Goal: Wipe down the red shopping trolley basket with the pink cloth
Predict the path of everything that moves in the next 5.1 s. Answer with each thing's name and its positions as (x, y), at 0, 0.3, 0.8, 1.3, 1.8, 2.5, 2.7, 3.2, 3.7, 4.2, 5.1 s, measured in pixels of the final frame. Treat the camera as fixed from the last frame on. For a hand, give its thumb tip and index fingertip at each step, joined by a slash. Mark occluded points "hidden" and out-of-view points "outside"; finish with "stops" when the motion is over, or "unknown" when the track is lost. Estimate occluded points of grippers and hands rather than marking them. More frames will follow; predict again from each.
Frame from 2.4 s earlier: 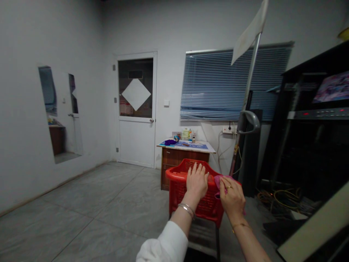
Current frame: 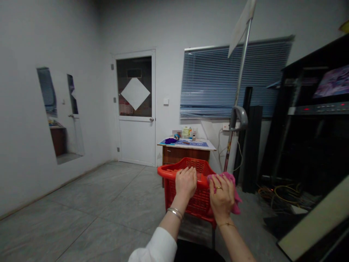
pink cloth: (229, 183) (216, 182) (229, 182) (223, 182) (217, 184) (223, 180) (223, 186) (224, 181) (224, 183) stops
right hand: (211, 183)/(211, 176) (213, 183)/(214, 175) (214, 183)/(216, 177) (221, 181)/(223, 174) (207, 185)/(207, 178) (215, 180)/(220, 174) (203, 181)/(204, 176) (221, 181)/(223, 176) (212, 184)/(212, 176) (207, 183)/(207, 176) (208, 184)/(207, 177)

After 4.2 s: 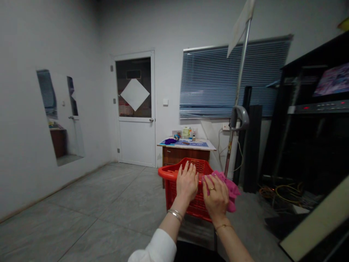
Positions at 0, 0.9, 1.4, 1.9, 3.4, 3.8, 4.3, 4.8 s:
right hand: (207, 184)/(207, 177) (208, 184)/(207, 177) (210, 182)/(211, 176) (222, 181)/(223, 175) (224, 182)/(224, 176) (207, 184)/(207, 176) (226, 180)/(226, 175) (209, 185)/(208, 177)

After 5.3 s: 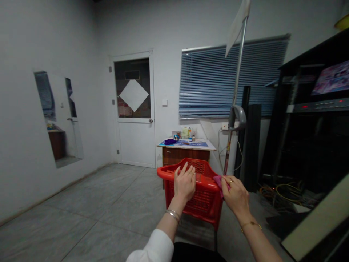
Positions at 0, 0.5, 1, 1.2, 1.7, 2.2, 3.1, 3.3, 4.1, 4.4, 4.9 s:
red shopping trolley: (195, 194) (188, 191) (192, 191) (193, 191) (198, 193) (215, 198) (220, 205) (220, 203) stops
pink cloth: (220, 181) (202, 183) (210, 194) (218, 181) (207, 176) (192, 181) (187, 158) (188, 155) (191, 164) (192, 148) (189, 155)
left hand: (194, 175)/(197, 169) (174, 169)/(177, 165) (201, 180)/(203, 177) (203, 183)/(205, 180) (196, 183)/(201, 180) (180, 176)/(181, 169) (173, 174)/(174, 166) (174, 174)/(176, 166) stops
right hand: (222, 180)/(220, 178) (198, 186)/(197, 181) (215, 192)/(215, 186) (224, 178)/(221, 174) (208, 172)/(210, 168) (193, 181)/(197, 172) (185, 164)/(185, 155) (185, 162)/(183, 152) (188, 172)/(189, 161) (190, 155)/(192, 143) (190, 162)/(191, 150)

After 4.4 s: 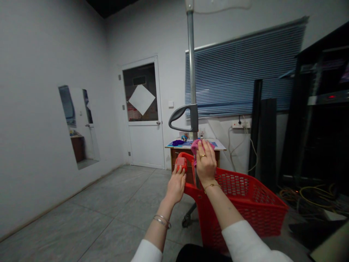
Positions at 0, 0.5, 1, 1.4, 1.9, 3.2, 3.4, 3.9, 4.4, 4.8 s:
pink cloth: (198, 148) (197, 155) (197, 166) (196, 159) (196, 141) (198, 153) (198, 162) (198, 158) (198, 154) (198, 168)
right hand: (198, 155)/(199, 143) (197, 162)/(198, 150) (197, 169)/(198, 158) (196, 164)/(198, 152) (196, 146)/(197, 134) (197, 158)/(200, 146) (197, 167)/(200, 155) (197, 164)/(199, 152) (198, 161)/(200, 149) (198, 173)/(200, 162)

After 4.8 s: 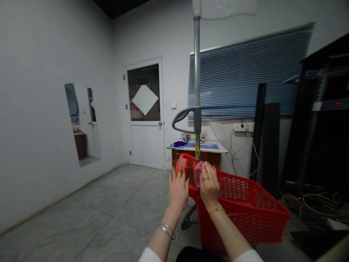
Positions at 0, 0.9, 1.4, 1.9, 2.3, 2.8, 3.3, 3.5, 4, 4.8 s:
pink cloth: (201, 170) (201, 144) (201, 157) (201, 175) (201, 143) (200, 156) (201, 174) (199, 155) (199, 176) (198, 180)
right hand: (202, 175)/(204, 163) (201, 150)/(203, 138) (201, 162)/(203, 151) (202, 179)/(204, 168) (201, 148)/(203, 137) (201, 161)/(203, 149) (201, 177)/(204, 167) (200, 159)/(202, 148) (198, 179)/(202, 169) (200, 186)/(199, 174)

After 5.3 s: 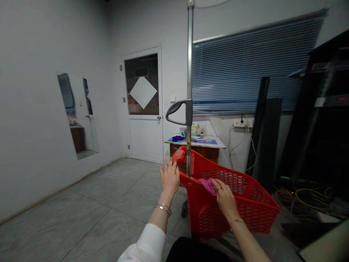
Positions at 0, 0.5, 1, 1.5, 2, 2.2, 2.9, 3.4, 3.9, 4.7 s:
red shopping trolley: (224, 199) (221, 199) (221, 202) (216, 202) (215, 205) stops
pink cloth: (208, 186) (206, 183) (200, 182) (198, 184) (207, 192) (211, 193) (209, 193) (206, 190) (228, 201) (226, 200)
left hand: (176, 169)/(177, 160) (175, 169)/(176, 161) (172, 167)/(172, 159) (188, 179)/(190, 168) (191, 180)/(190, 171) (194, 180)/(191, 171) (195, 183)/(194, 173) stops
right hand: (218, 190)/(212, 181) (212, 182)/(207, 176) (199, 183)/(199, 180) (197, 186)/(198, 182) (206, 194)/(206, 188) (210, 196)/(210, 189) (208, 194)/(208, 189) (205, 188)/(206, 187) (224, 198)/(225, 196) (223, 199)/(223, 193)

